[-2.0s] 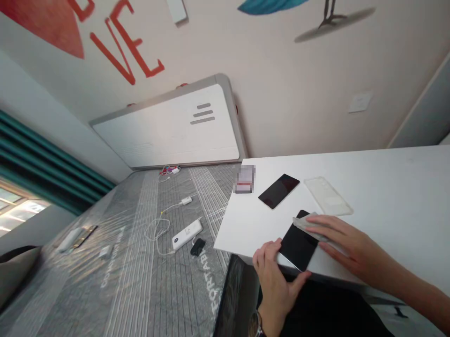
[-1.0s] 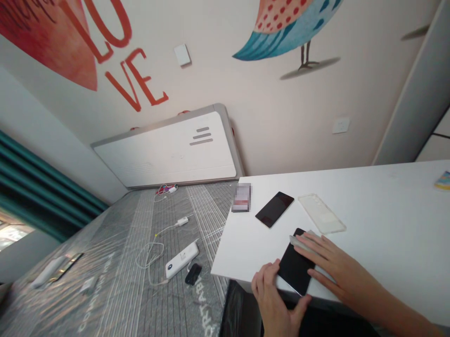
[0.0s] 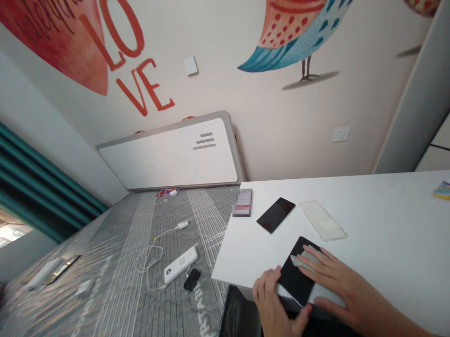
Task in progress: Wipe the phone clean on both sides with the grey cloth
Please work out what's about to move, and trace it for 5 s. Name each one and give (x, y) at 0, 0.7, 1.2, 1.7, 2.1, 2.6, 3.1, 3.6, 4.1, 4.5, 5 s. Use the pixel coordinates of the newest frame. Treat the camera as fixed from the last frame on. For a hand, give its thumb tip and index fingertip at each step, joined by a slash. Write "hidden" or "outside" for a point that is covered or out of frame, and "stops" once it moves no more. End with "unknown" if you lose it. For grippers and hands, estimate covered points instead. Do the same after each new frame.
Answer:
lilac smartphone with black screen: (300, 271) (300, 266) (300, 264) (299, 268) (301, 262) (301, 264) (300, 267) (299, 264) (301, 262) (288, 252) (308, 266)
small grey cloth: (305, 266) (312, 263) (299, 274) (304, 255) (294, 271) (295, 270) (390, 224) (373, 252) (365, 260) (360, 262) (324, 232)
left hand: (304, 302)/(278, 271) (304, 301)/(278, 271) (303, 298)/(279, 271) (304, 299)/(278, 270) (303, 298)/(278, 271) (303, 298)/(277, 272) (303, 297)/(278, 270) (298, 292)/(282, 270) (303, 295)/(292, 268) (278, 271)/(268, 248) (304, 291)/(288, 264)
right hand: (315, 292)/(297, 262) (326, 308)/(305, 271) (319, 315)/(296, 271) (309, 304)/(289, 261) (313, 318)/(286, 269) (314, 330)/(284, 274) (410, 234)/(391, 224) (381, 245)/(383, 257) (370, 252)/(361, 258) (365, 252)/(360, 256) (329, 243)/(315, 230)

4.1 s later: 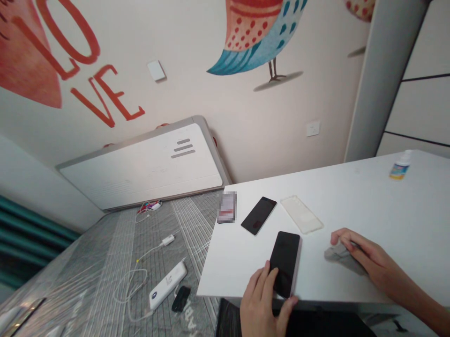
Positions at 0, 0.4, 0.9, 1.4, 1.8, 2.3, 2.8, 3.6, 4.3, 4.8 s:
lilac smartphone with black screen: (285, 263) (272, 255) (293, 265) stops
small grey cloth: (341, 250) (337, 253) (303, 229) (283, 263) (291, 241) (283, 277) (281, 279) (290, 243) (285, 268) (286, 260)
left hand: (289, 297)/(277, 271) (264, 277)/(253, 254) (291, 292)/(273, 267) (299, 293)/(267, 267) (301, 295)/(263, 264) stops
right hand: (344, 242)/(338, 248) (340, 243)/(337, 247) (309, 239)/(295, 227) (306, 290)/(282, 266) (301, 294)/(281, 257) outside/(282, 274) outside/(280, 272) (311, 321)/(283, 264) (306, 299)/(282, 274) unknown

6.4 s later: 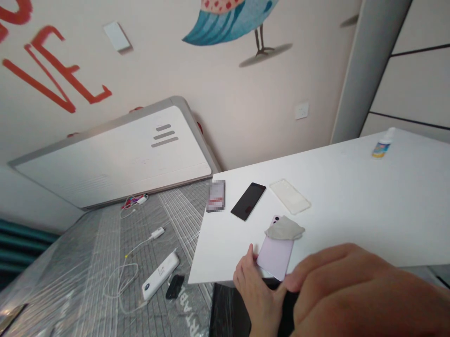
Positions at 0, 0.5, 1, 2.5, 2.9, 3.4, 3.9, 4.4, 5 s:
small grey cloth: (284, 229) (277, 234) (284, 220) (283, 229) (277, 236) (276, 240) (283, 253) (271, 268) (273, 247)
right hand: outside (292, 235)/(276, 235) (289, 224)/(274, 217) (286, 232)/(271, 224) (285, 243)/(266, 242) (288, 246)/(268, 247) (296, 248)/(277, 252) (287, 255)/(269, 254) (287, 244)/(268, 245)

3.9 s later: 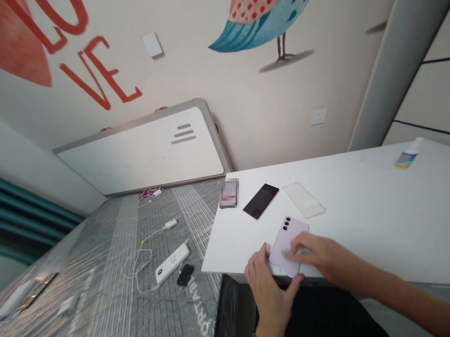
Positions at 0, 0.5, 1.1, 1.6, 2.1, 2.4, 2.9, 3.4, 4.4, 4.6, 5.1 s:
small grey cloth: (293, 254) (280, 267) (284, 247) (283, 246) (290, 219) (288, 219) (284, 267) (294, 235) (289, 214) (288, 215) (277, 253)
right hand: (307, 250)/(287, 253) (297, 257)/(279, 253) (297, 246)/(278, 245) (298, 244)/(277, 241) (304, 236)/(280, 234) (300, 235)/(279, 231) (301, 263)/(280, 259) (308, 242)/(286, 243) (300, 217)/(284, 216) (296, 216)/(282, 216) (291, 258)/(276, 261)

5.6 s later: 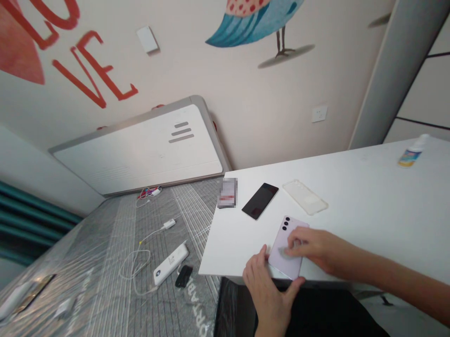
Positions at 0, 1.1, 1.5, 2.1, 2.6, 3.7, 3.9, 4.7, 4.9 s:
small grey cloth: (288, 251) (285, 218) (285, 212) (279, 262) (278, 256) (285, 239) (281, 270) (280, 271) (288, 267)
right hand: (301, 249)/(286, 255) (295, 229)/(279, 227) (294, 221)/(281, 219) (294, 260)/(280, 264) (295, 252)/(281, 255) (299, 244)/(288, 249) (299, 255)/(289, 261) (297, 251)/(288, 262) (301, 250)/(292, 258)

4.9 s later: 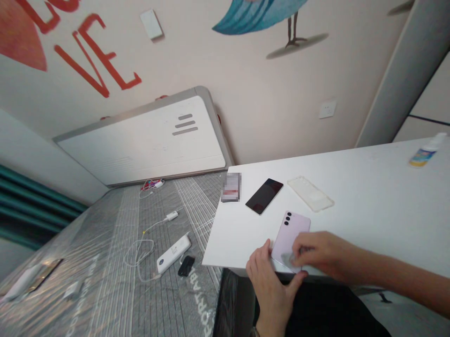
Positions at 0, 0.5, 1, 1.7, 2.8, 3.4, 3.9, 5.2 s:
small grey cloth: (290, 258) (285, 253) (281, 259) (290, 256) (286, 241) (282, 237) (287, 217) (289, 227)
left hand: (298, 265)/(266, 242) (300, 265)/(265, 242) (298, 266)/(267, 241) (298, 270)/(266, 243) (302, 267)/(271, 233) (297, 266)/(268, 233) (296, 266)/(264, 233) (307, 269)/(262, 234)
right hand: (304, 243)/(295, 250) (297, 241)/(286, 246) (294, 245)/(283, 253) (305, 243)/(291, 251) (302, 248)/(286, 247) (296, 228)/(284, 231) (297, 227)/(286, 228) (305, 238)/(288, 242)

